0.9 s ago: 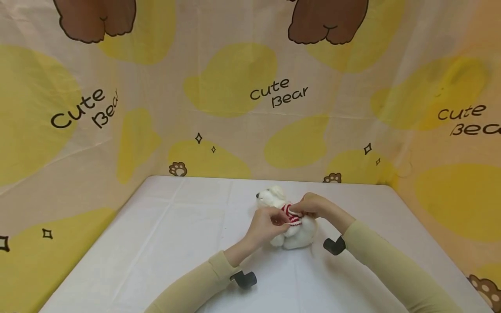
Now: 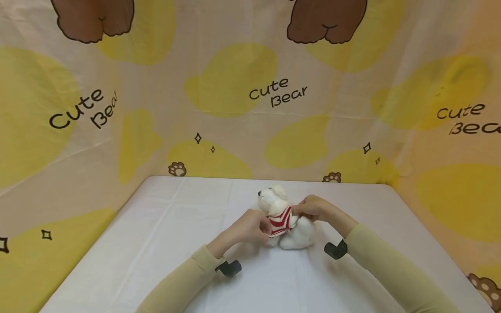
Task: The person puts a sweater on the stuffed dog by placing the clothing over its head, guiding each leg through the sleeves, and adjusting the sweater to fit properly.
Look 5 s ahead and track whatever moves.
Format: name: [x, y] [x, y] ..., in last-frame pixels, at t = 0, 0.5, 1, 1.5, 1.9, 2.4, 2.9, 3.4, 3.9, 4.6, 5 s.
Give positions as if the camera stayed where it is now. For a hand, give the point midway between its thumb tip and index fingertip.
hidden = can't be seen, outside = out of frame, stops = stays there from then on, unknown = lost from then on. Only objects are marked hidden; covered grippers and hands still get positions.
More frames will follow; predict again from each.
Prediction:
white stuffed dog: [287, 219] [285, 218] [286, 218] [285, 217] [286, 217] [287, 218] [289, 220] [286, 218] [285, 218] [280, 211] [280, 219]
red and white striped sweater: [280, 222] [284, 218] [286, 217] [282, 218] [280, 216] [278, 216] [279, 215] [275, 215] [276, 214] [280, 201] [289, 210]
left hand: [266, 238] [276, 227] [278, 222] [270, 226] [263, 221] [272, 208] [275, 200] [265, 209] [271, 219] [268, 199] [278, 203]
right hand: [292, 215] [291, 215] [292, 214] [291, 215] [292, 215] [294, 215] [293, 214] [293, 210] [289, 205] [291, 211] [294, 224]

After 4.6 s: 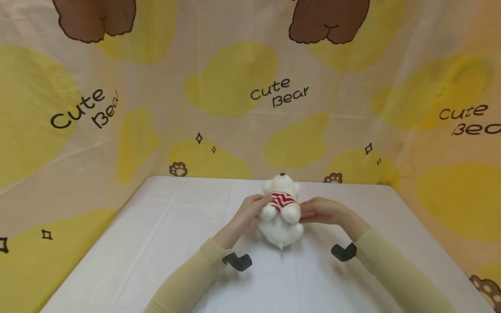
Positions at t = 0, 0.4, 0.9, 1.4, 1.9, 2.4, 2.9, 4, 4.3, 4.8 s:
white stuffed dog: [281, 211] [281, 220] [290, 224] [288, 225] [283, 227] stops
red and white striped sweater: [281, 202] [291, 210] [297, 214] [294, 213] [286, 214] [286, 216] [289, 218] [287, 216] [289, 214] [292, 216]
left hand: [270, 200] [279, 203] [291, 216] [292, 224] [274, 207] [272, 210] [273, 205] [277, 222] [280, 223] [287, 227]
right hand: [292, 212] [295, 224] [303, 229] [299, 226] [293, 220] [295, 224] [305, 231] [285, 209] [295, 210] [297, 210]

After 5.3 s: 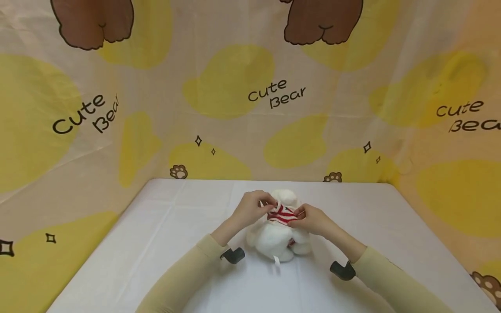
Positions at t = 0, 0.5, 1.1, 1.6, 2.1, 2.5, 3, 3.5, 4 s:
red and white striped sweater: [283, 216] [285, 218] [286, 217] [286, 218] [289, 219] [290, 221] [290, 221] [291, 225] [290, 227]
left hand: [273, 207] [276, 213] [278, 211] [279, 217] [281, 220] [281, 221] [283, 223] [278, 221] [274, 218]
right hand: [290, 222] [289, 221] [289, 218] [289, 217] [288, 217] [290, 224] [290, 224] [294, 236] [295, 240]

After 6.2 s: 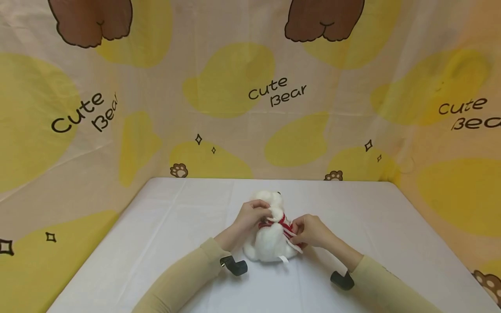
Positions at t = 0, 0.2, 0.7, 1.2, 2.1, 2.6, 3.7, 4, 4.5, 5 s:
white stuffed dog: [271, 229] [271, 229] [270, 228] [271, 228] [271, 229] [272, 228] [285, 197] [285, 200] [283, 211] [280, 213]
red and white striped sweater: [287, 228] [286, 227] [284, 226] [288, 230] [289, 228] [286, 227] [284, 215] [282, 221] [280, 232] [278, 233]
left hand: [268, 212] [267, 212] [264, 211] [273, 217] [272, 207] [265, 209] [272, 201] [269, 205] [268, 214] [265, 217]
right hand: [290, 241] [289, 240] [287, 239] [286, 237] [292, 218] [286, 225] [290, 204] [290, 206] [290, 214] [291, 218]

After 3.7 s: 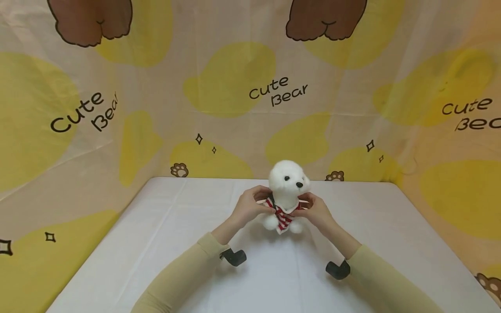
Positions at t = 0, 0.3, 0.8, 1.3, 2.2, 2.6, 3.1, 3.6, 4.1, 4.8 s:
white stuffed dog: [286, 197] [285, 200] [283, 211] [280, 214] [281, 216] [277, 216] [268, 212] stops
red and white striped sweater: [284, 216] [282, 222] [280, 233] [278, 234] [289, 232] [288, 230] [274, 219] [273, 219] [278, 218] [279, 218]
left hand: [272, 202] [270, 206] [268, 215] [266, 217] [278, 198] [272, 196] [253, 185] [262, 181] [264, 188] [264, 188]
right hand: [290, 204] [291, 206] [291, 215] [291, 218] [279, 199] [282, 204] [286, 217] [287, 209] [295, 213] [287, 228]

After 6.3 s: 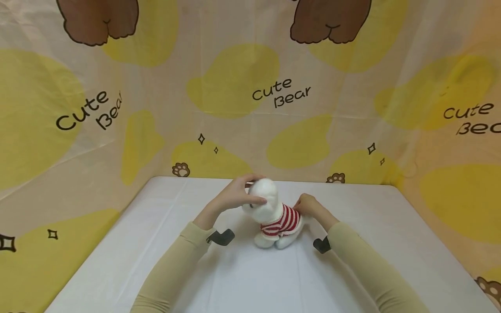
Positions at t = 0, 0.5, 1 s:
red and white striped sweater: [284, 222] [284, 222] [273, 227]
left hand: [264, 191] [255, 178] [251, 186]
right hand: [290, 212] [283, 196] [263, 201]

